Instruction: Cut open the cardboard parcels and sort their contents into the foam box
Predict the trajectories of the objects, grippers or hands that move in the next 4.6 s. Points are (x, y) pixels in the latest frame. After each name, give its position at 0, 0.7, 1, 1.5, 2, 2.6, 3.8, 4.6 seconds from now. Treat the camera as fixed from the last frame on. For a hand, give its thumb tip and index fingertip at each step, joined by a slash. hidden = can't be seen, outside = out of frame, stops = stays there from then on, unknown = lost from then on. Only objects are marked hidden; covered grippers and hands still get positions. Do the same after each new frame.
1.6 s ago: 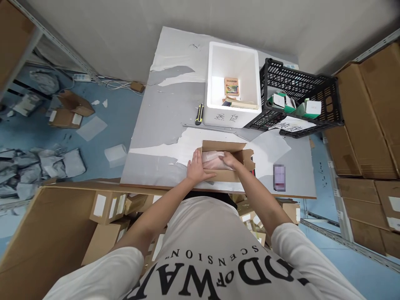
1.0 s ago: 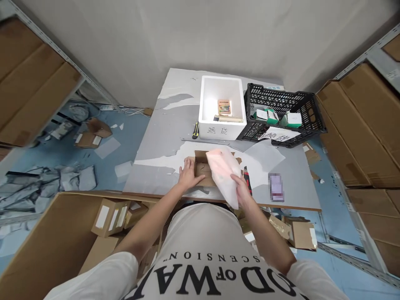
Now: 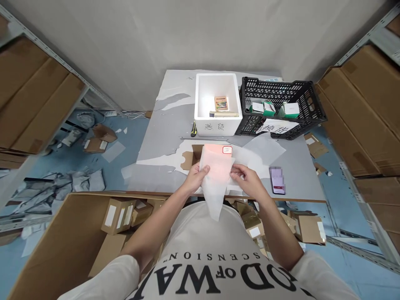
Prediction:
small pink book: (218, 163) (230, 167) (242, 166) (237, 163) (211, 154) (216, 155) (216, 159) (216, 163)
white foam wrapping sheet: (214, 179) (210, 177) (205, 172) (169, 139) (171, 163) stops
left hand: (210, 167)/(212, 165) (203, 166)/(207, 169) (197, 160)/(196, 158) (173, 160)/(175, 151) (187, 169)/(169, 157) (204, 177)/(201, 163) (205, 173)/(205, 175) (207, 176)/(206, 168)
right hand: (231, 175)/(230, 169) (237, 174)/(235, 171) (248, 171)/(248, 169) (241, 169)/(243, 169) (215, 158)/(217, 158) (219, 157)/(222, 158) (228, 145)/(227, 143) (225, 150)/(223, 149)

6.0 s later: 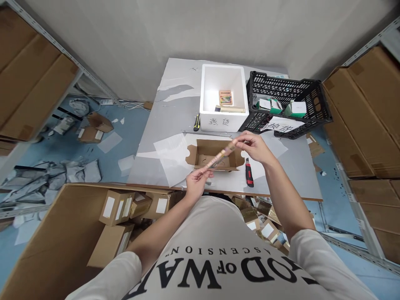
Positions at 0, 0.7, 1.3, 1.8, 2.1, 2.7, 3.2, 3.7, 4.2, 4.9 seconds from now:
opened cardboard box with flaps: (214, 155) (214, 155) (214, 155) (214, 155) (214, 155) (204, 137) (224, 132) (228, 149) (216, 144) (198, 148)
small pink book: (219, 157) (220, 160) (237, 100) (228, 108) (232, 109) stops
red and black utility knife: (249, 172) (249, 172) (249, 172) (249, 172) (249, 172) (249, 172) (249, 172) (249, 167) (236, 156) (218, 162)
left hand: (211, 172)/(210, 170) (208, 173)/(209, 177) (192, 165)/(195, 166) (184, 172)/(185, 172) (196, 179)/(193, 169) (201, 172)/(198, 164) (206, 166)/(197, 149) (208, 166)/(201, 157) (211, 175)/(215, 168) (210, 177)/(214, 168)
right hand: (234, 144)/(232, 142) (228, 146)/(227, 147) (239, 106)/(240, 103) (235, 105)/(238, 104) (255, 152)/(258, 151) (226, 170)/(228, 166) (241, 165)/(244, 156) (247, 171)/(252, 168) (238, 164)/(236, 153) (228, 165)/(214, 160)

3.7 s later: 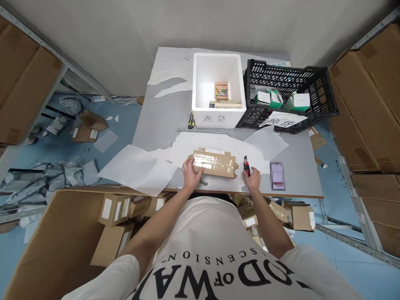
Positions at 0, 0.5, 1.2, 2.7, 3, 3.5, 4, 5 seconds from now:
opened cardboard box with flaps: (214, 163) (207, 162) (199, 164) (211, 169) (213, 170) (209, 169) (197, 165) outside
white foam wrapping sheet: (139, 169) (139, 169) (139, 169) (139, 169) (139, 169) (145, 172) (163, 174) (289, 229)
red and black utility knife: (246, 167) (232, 157) (212, 164) (251, 169) stops
left hand: (202, 169)/(195, 159) (206, 179)/(210, 170) (205, 179)/(209, 170) (203, 185)/(207, 173) (202, 184)/(207, 174) (171, 170)/(164, 169) (176, 168)/(188, 165) (305, 256)/(303, 256)
right hand: (244, 171)/(249, 168) (234, 166)/(232, 154) (223, 167)/(209, 162) (250, 178)/(255, 171) (247, 178)/(252, 171) (239, 170)/(234, 167) (228, 173)/(220, 170) outside

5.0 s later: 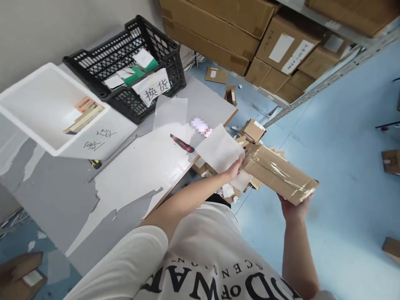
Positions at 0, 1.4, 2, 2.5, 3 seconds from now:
white foam wrapping sheet: (222, 154) (194, 203) hidden hidden hidden
left hand: (239, 158)/(246, 158) (99, 241)/(92, 221) outside unknown
right hand: (312, 193)/(298, 178) (154, 164)/(154, 148) (76, 231)/(72, 211) outside/(49, 299) outside

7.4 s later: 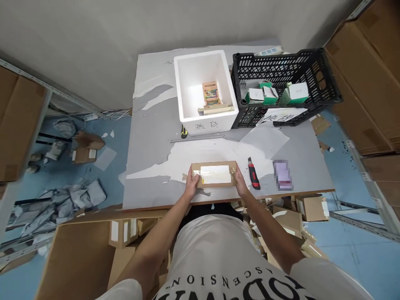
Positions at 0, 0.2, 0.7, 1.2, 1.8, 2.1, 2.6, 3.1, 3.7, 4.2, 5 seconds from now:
left hand: (198, 174)/(195, 165) (200, 175)/(193, 165) (201, 173)/(193, 164) (188, 177)/(192, 171) (198, 186)/(197, 177) (197, 187)/(196, 178) (200, 184)/(195, 174) (200, 182)/(194, 174) (198, 193)/(195, 183) (195, 188)/(194, 179) (193, 179)/(193, 173)
right hand: (236, 171)/(233, 163) (231, 171)/(234, 162) (230, 170)/(233, 161) (239, 173)/(236, 167) (231, 185)/(229, 176) (233, 186)/(232, 182) (231, 177)/(229, 173) (231, 176)/(231, 170) (234, 189)/(232, 176) (235, 183)/(232, 178) (235, 174)/(235, 175)

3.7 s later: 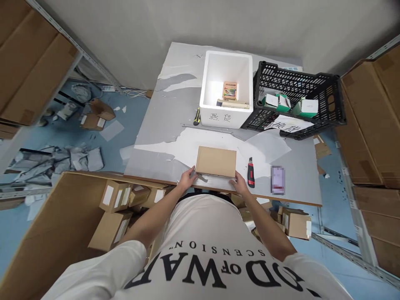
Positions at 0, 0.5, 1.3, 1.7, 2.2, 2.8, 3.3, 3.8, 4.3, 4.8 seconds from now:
left hand: (197, 176)/(196, 167) (198, 169)/(197, 161) (197, 160)/(198, 157) (190, 157)/(182, 150) (194, 174)/(194, 166) (200, 168)/(199, 160) (202, 165)/(199, 159) (195, 168)/(194, 162) (198, 174)/(199, 170) (200, 160)/(200, 155)
right hand: (231, 180)/(231, 169) (235, 172)/(232, 169) (236, 165)/(235, 167) (236, 166)/(236, 167) (240, 170)/(235, 168) (235, 171)/(233, 172) (233, 166)/(232, 171) (238, 173)/(235, 170) (232, 178)/(232, 173) (238, 164)/(235, 166)

